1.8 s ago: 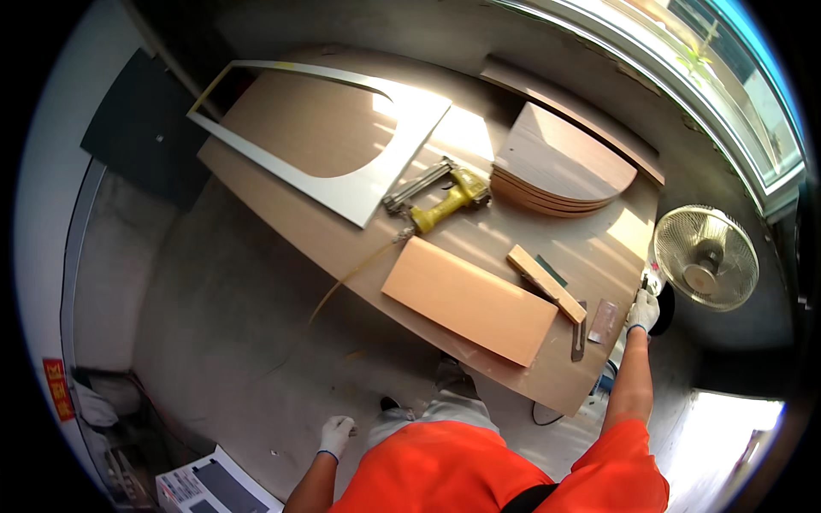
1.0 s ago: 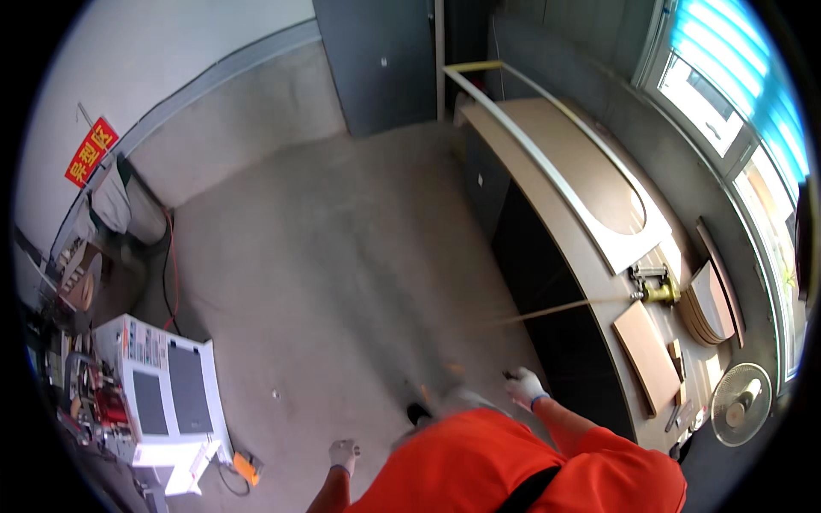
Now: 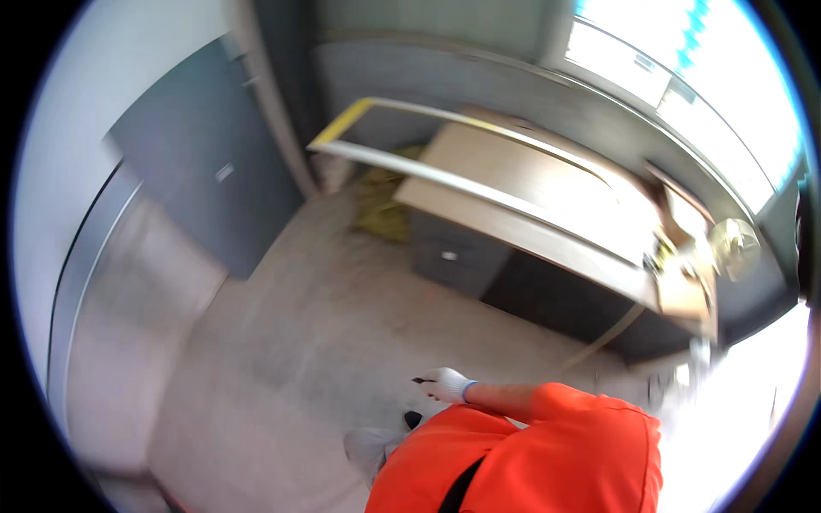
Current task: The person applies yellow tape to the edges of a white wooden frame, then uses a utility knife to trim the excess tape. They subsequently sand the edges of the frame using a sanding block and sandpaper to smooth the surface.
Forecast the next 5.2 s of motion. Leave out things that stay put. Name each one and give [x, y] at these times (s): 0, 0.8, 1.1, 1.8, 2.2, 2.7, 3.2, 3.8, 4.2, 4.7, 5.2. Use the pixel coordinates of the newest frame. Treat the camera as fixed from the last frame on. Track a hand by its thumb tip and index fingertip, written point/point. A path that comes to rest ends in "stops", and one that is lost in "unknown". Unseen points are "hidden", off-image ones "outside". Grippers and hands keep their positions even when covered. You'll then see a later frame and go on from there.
white wooden frame with arched opening: [507, 173] [507, 173] [507, 173] [434, 139] [443, 142] [412, 141] [402, 138] stops
small dark utility knife: [422, 380] [384, 357] [366, 311] [314, 230] [308, 202] [318, 158] [328, 156] [330, 159] [332, 160] hidden hidden
left hand: [361, 485]/[370, 485] [261, 226]/[266, 224] [280, 206]/[284, 207] [328, 155]/[343, 152] [328, 153]/[339, 157] [333, 155]/[347, 159] stops
right hand: [423, 387]/[420, 387] [378, 360]/[380, 362] [361, 313]/[360, 313] [311, 229]/[308, 228] [307, 199]/[310, 201] [318, 156]/[319, 160] [328, 154]/[329, 157] stops

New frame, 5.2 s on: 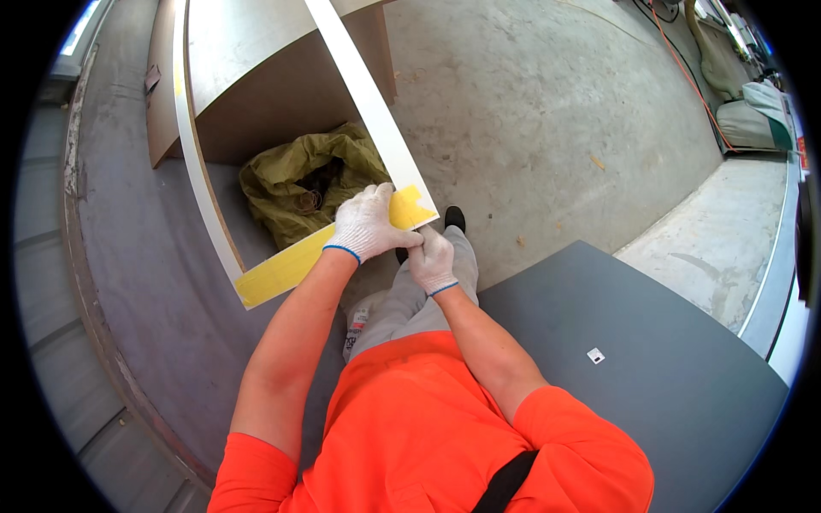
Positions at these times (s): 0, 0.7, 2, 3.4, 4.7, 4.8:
white wooden frame with arched opening: [280, 118] [280, 118] [278, 112] [270, 36] [319, 121] [321, 120]
small dark utility knife: hidden hidden hidden [487, 194] [351, 291] [350, 291]
strip of yellow tape: [318, 249] [318, 250] [318, 250] [374, 232] [409, 219] [410, 218]
left hand: [414, 238]/[386, 194] [415, 240]/[386, 195] [414, 241]/[383, 200] [275, 254]/[286, 261] [313, 243]/[321, 248] [312, 243]/[321, 248]
right hand: [412, 238]/[411, 230] [411, 237]/[408, 228] [405, 235]/[402, 228] [468, 183]/[472, 193] [349, 292]/[344, 282] [349, 292]/[344, 282]

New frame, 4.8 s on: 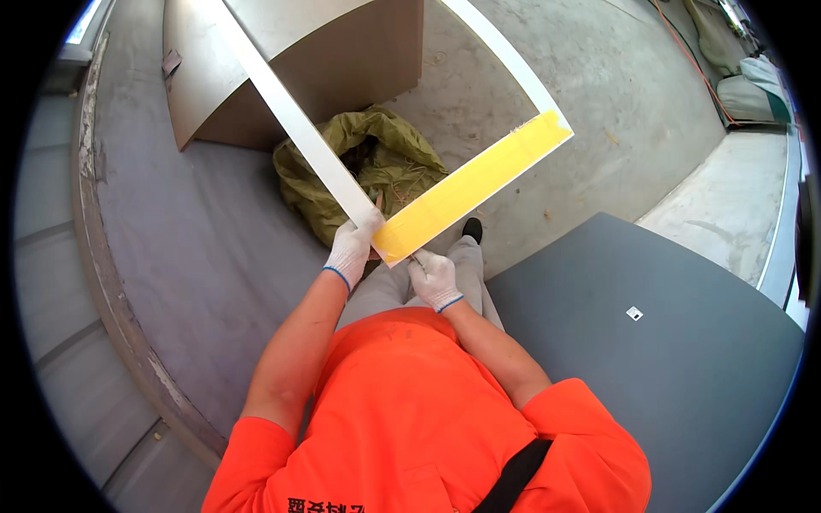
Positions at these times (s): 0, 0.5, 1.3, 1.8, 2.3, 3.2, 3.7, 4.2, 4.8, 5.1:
white wooden frame with arched opening: [378, 90] [375, 85] [384, 84] [364, 81] [358, 65] [341, 65] [355, 70] stops
small dark utility knife: [414, 260] [413, 260] [465, 235] [498, 218] [480, 205] [470, 209] stops
strip of yellow tape: [472, 183] [472, 183] [483, 185] [460, 195] [441, 199] stops
left hand: [375, 213]/[380, 219] [373, 212]/[378, 219] [379, 217]/[384, 227] [356, 230]/[360, 232] [357, 270]/[352, 269] [348, 273]/[345, 267] [362, 279]/[350, 268] stops
right hand: [413, 261]/[407, 252] [409, 261]/[405, 254] [402, 248]/[401, 246] [478, 214]/[480, 221] [456, 209]/[465, 216] [450, 211]/[455, 216] [451, 209]/[461, 216] [446, 214]/[455, 220] stops

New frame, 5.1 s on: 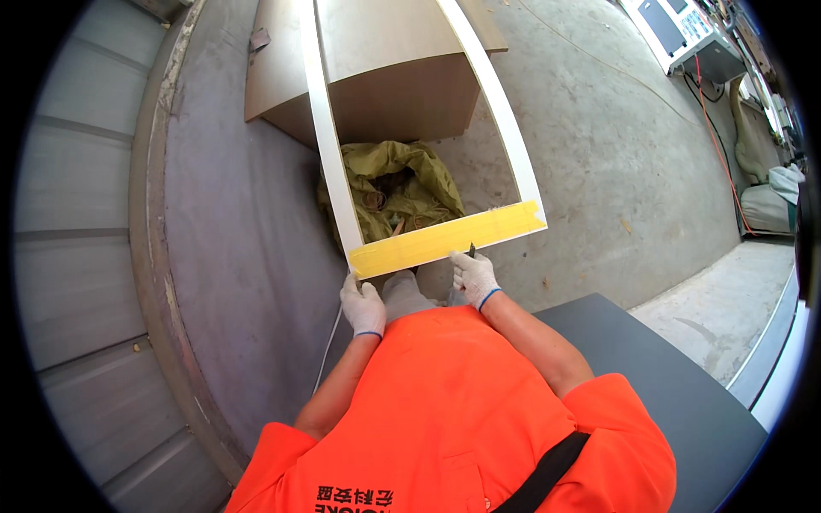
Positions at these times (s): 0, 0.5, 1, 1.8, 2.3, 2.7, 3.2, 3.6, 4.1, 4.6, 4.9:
white wooden frame with arched opening: [416, 108] [411, 109] [409, 110] [402, 78] [406, 99] [405, 105] stops
small dark utility knife: [472, 251] [468, 251] [466, 252] [464, 251] [465, 251] [440, 259] [382, 260] [404, 226] [385, 253] stops
left hand: [364, 285]/[354, 274] [350, 287]/[347, 281] [352, 274]/[348, 273] [351, 268]/[344, 273] [330, 239]/[332, 249] [359, 269]/[354, 275] [365, 257]/[364, 264] [349, 262]/[345, 257] stops
right hand: [452, 252]/[458, 257] [448, 254]/[454, 259] [447, 252]/[455, 260] [445, 254]/[453, 261] [446, 252]/[454, 261] [424, 266]/[430, 269] [373, 266]/[381, 259] [387, 235]/[390, 238] [377, 257]/[384, 258] stops

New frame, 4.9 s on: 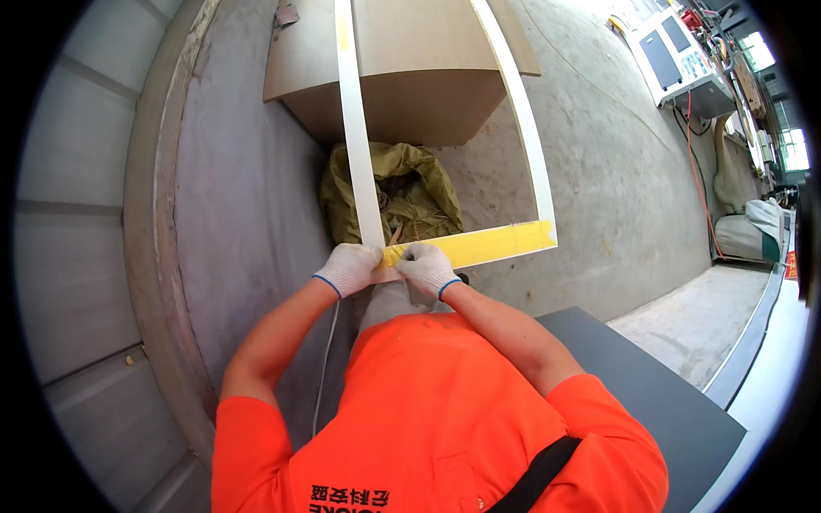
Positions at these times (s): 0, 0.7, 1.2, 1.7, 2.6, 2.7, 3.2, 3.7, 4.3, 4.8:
left hand: [374, 263]/[369, 261] [372, 266]/[368, 261] [373, 271]/[368, 269] [378, 269]/[373, 267] [369, 268]/[365, 267] [371, 268]/[367, 267] [377, 261]/[370, 260] [372, 263]/[366, 262] [380, 264]/[373, 262] [369, 246]/[365, 242]

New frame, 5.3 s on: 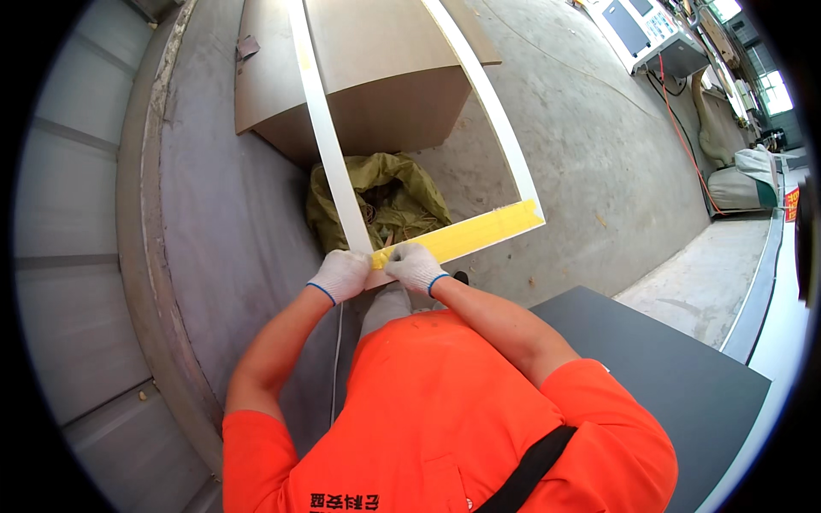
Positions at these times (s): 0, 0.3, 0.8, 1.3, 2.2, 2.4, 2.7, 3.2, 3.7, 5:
white wooden frame with arched opening: [408, 115] [407, 113] [406, 114] [405, 114] [403, 112] [402, 111] [404, 112] [402, 106] [403, 112] [393, 90]
small dark utility knife: [395, 256] [394, 256] [390, 255] [394, 255] [393, 252] [391, 252] [394, 253] [404, 247] [456, 244] [728, 236]
strip of yellow tape: [455, 237] [458, 235] [452, 238] [456, 237] [456, 236] [458, 235] [465, 234] [463, 233] [485, 228] [659, 207]
left hand: [362, 271]/[357, 269] [371, 258]/[367, 253] [359, 255]/[356, 250] [376, 268]/[369, 263] [364, 264]/[360, 259] [367, 260]/[363, 256] [379, 257]/[375, 252] [357, 241]/[349, 237] [368, 256]/[372, 260] [366, 257]/[368, 260]
right hand: [389, 267]/[394, 268] [388, 266]/[393, 267] [381, 264]/[384, 261] [386, 262]/[389, 262] [384, 263]/[386, 261] [384, 261]/[386, 260] [382, 259]/[387, 258] [387, 259]/[388, 259] [430, 250]/[436, 252] [717, 214]/[715, 234]

